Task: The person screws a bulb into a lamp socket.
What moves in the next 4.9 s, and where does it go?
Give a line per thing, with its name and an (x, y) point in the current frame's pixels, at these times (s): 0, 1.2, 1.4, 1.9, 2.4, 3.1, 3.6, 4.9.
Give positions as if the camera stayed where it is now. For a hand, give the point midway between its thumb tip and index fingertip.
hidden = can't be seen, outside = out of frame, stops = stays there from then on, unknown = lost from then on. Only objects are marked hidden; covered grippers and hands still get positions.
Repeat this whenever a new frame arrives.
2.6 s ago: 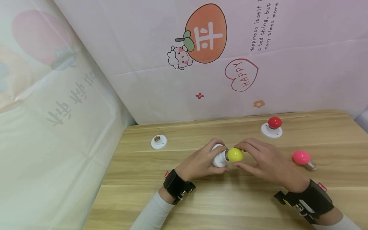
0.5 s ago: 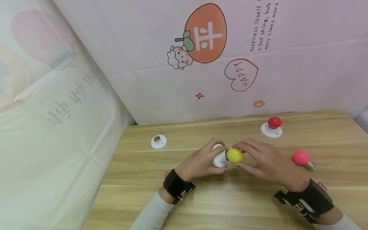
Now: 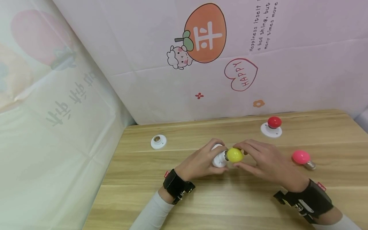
white lamp socket: (219, 156) (219, 156) (219, 157) (220, 158) (220, 158) (220, 157) (219, 155) (226, 154)

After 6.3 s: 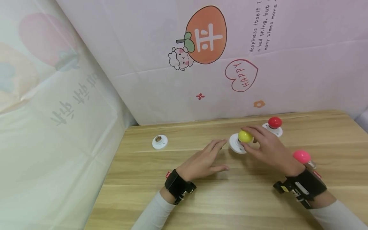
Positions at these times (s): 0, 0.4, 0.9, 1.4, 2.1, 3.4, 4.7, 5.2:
yellow light bulb: (246, 136) (248, 134) (248, 130) (249, 127) (250, 124) stops
white lamp socket: (238, 143) (241, 142) (244, 138) (245, 135) (246, 132) stops
left hand: (232, 154) (231, 155) (231, 155) (231, 155) (231, 156) (232, 157) (215, 146) (200, 141)
right hand: (246, 137) (248, 135) (250, 131) (251, 127) (251, 124) (252, 123) (259, 136) (271, 146)

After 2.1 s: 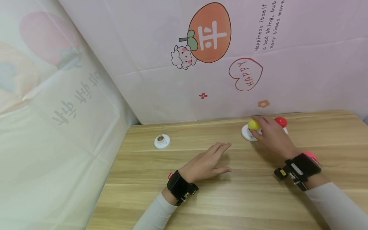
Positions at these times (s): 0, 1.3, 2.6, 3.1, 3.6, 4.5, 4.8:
left hand: (235, 157) (235, 158) (218, 147) (202, 141) (186, 138) (169, 136) (168, 137)
right hand: (256, 124) (256, 123) (264, 137) (276, 147) (284, 151) (302, 160) (303, 161)

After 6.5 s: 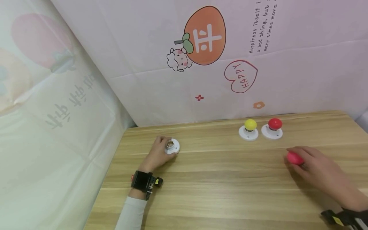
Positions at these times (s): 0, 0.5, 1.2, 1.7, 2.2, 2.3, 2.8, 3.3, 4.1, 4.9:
pink light bulb: (295, 158) (282, 157) (262, 150) (253, 147) (245, 146) (242, 146) (236, 150) (233, 153) stops
white lamp socket: (172, 146) (178, 149) (188, 152) (197, 153) (207, 155) (209, 155) (215, 157) (217, 159) stops
left hand: (177, 146) (185, 149) (197, 154) (207, 156) (216, 158) (218, 157) (224, 159) (228, 162) stops
right hand: (293, 158) (281, 157) (262, 151) (254, 149) (243, 147) (240, 147) (237, 151) (235, 154) (231, 158) (234, 157)

